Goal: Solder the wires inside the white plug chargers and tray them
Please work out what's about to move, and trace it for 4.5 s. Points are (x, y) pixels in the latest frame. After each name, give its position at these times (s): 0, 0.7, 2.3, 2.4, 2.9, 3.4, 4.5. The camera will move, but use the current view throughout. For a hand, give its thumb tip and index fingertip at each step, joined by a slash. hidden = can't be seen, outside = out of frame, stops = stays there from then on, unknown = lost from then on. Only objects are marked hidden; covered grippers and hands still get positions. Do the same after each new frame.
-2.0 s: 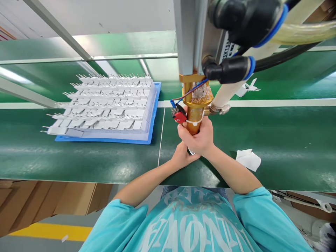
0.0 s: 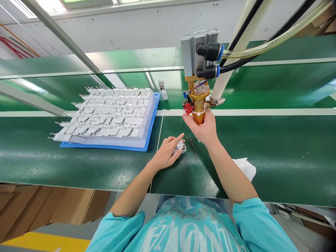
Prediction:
gold pneumatic dispenser tool: (198, 92) (198, 92) (208, 96) (208, 96) (211, 97) (223, 105) (207, 94)
white plug charger: (180, 147) (181, 147) (64, 135) (63, 135) stops
left hand: (180, 148)/(185, 136) (185, 151)/(184, 143) (98, 137)/(70, 131) (98, 137)/(68, 131) (92, 89)/(78, 80) (142, 87)/(130, 80) (172, 158)/(179, 128)
right hand: (183, 115)/(190, 116) (183, 115)/(188, 115) (188, 113)/(195, 112) (188, 113)/(195, 112) (190, 115)/(195, 115) (198, 117)/(201, 111) (192, 113)/(197, 112)

